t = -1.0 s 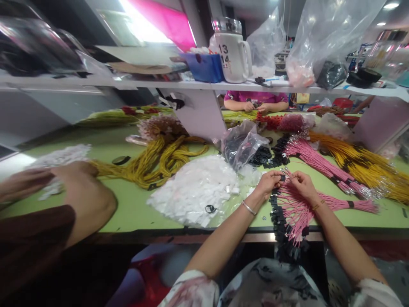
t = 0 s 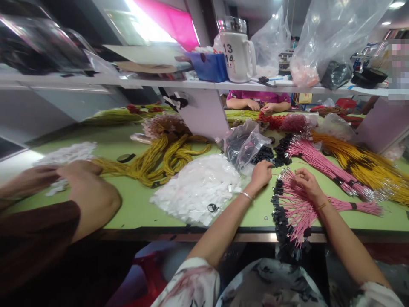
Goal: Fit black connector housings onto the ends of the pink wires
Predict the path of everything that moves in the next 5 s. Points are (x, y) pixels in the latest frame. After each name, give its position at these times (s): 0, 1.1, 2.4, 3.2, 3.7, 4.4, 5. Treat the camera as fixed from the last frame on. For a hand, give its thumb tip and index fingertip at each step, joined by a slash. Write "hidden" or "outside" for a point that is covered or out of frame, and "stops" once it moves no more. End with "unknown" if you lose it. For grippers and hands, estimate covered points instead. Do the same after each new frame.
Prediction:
black connector housing: (271, 165) (269, 168) (283, 180) (286, 183) hidden hidden hidden
left hand: (269, 170)/(274, 168) (272, 171)/(275, 168) (286, 179)/(285, 177) (285, 184)/(288, 179) (287, 196)/(294, 193) (271, 191)/(275, 177) (278, 201)/(288, 186)
right hand: (295, 177)/(295, 176) (292, 176)/(293, 181) (290, 179)/(292, 184) (289, 183)/(292, 187) (291, 181)/(291, 184) (291, 188)/(289, 182) (293, 187)/(294, 194)

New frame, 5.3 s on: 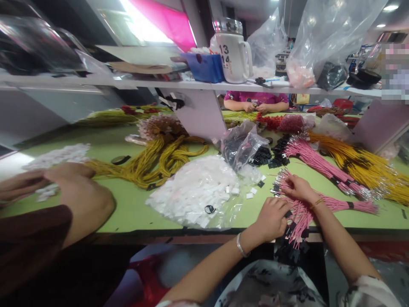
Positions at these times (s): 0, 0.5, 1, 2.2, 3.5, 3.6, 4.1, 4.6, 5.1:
black connector housing: (261, 184) (261, 184) (261, 180) (278, 170) (280, 178) stops
left hand: (285, 220)/(294, 208) (281, 192)/(283, 188) (261, 185)/(264, 186) (280, 173)/(279, 168) (282, 180)/(283, 176) (282, 181)/(283, 178) (281, 179)/(280, 178) (281, 185)/(280, 177) (283, 187)/(282, 177)
right hand: (283, 188)/(287, 185) (289, 176)/(291, 177) (288, 177)/(292, 180) (288, 180)/(290, 181) (287, 181)/(291, 184) (288, 181)/(290, 184) (287, 182)/(289, 183) (288, 179)/(293, 184) (289, 179)/(294, 184)

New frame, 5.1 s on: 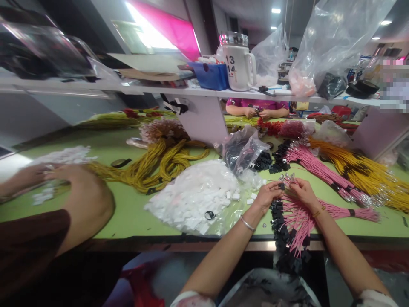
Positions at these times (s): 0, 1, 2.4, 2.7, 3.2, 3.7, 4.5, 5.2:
black connector housing: hidden hidden (270, 171) (270, 171) (282, 185) stops
left hand: (284, 192)/(283, 183) (283, 189)/(284, 184) (268, 178)/(272, 178) (273, 177)/(275, 170) (282, 187)/(281, 183) (281, 185)/(279, 183) (283, 190)/(283, 181) (284, 188)/(284, 182)

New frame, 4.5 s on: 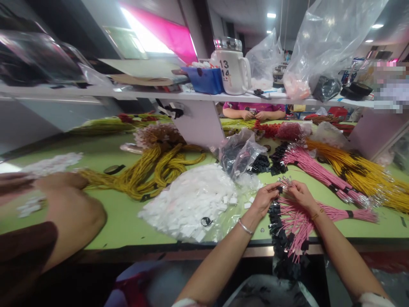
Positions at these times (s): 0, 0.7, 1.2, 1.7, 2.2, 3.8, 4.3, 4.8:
black connector housing: hidden hidden hidden (265, 167) (279, 182) hidden hidden hidden
black connector housing: hidden hidden hidden hidden hidden hidden (273, 174) (265, 178)
left hand: (281, 193)/(281, 184) (281, 191)/(282, 185) (281, 195)/(283, 191) (267, 175)/(272, 172) (280, 185)/(278, 179) (275, 180)/(277, 182) (270, 180)/(274, 181) (266, 181)/(268, 182)

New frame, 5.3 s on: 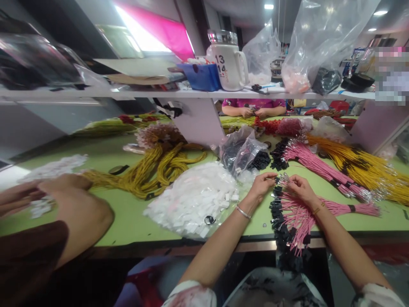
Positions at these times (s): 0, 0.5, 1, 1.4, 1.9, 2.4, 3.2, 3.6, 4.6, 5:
black connector housing: (275, 178) (280, 183) (280, 184) (282, 185) (282, 186) hidden hidden hidden hidden hidden
black connector housing: hidden hidden hidden hidden hidden hidden (271, 163) (271, 168) (282, 183) (281, 184)
left hand: (276, 183)/(277, 176) (280, 185)/(278, 180) (281, 187)/(279, 181) (283, 189)/(282, 183) (282, 189)/(283, 184) unknown

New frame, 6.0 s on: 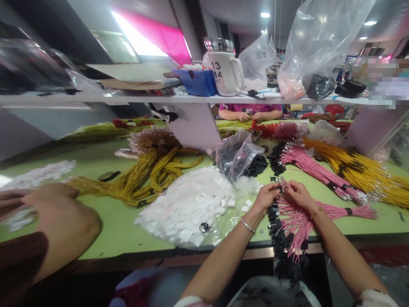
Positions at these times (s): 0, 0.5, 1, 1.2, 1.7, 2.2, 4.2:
black connector housing: hidden (271, 176) (272, 179) (278, 183) (279, 188) (279, 188) hidden
left hand: (283, 193)/(285, 187) (272, 181)/(274, 179) (274, 182)/(276, 176) (280, 188)/(279, 180) (281, 190)/(279, 186) (281, 191)/(280, 184) unknown
right hand: (285, 189)/(287, 193) (289, 183)/(292, 184) (287, 185)/(289, 187) (286, 186)/(288, 188) (286, 189)/(288, 191) (286, 190)/(287, 192) (286, 184)/(289, 190)

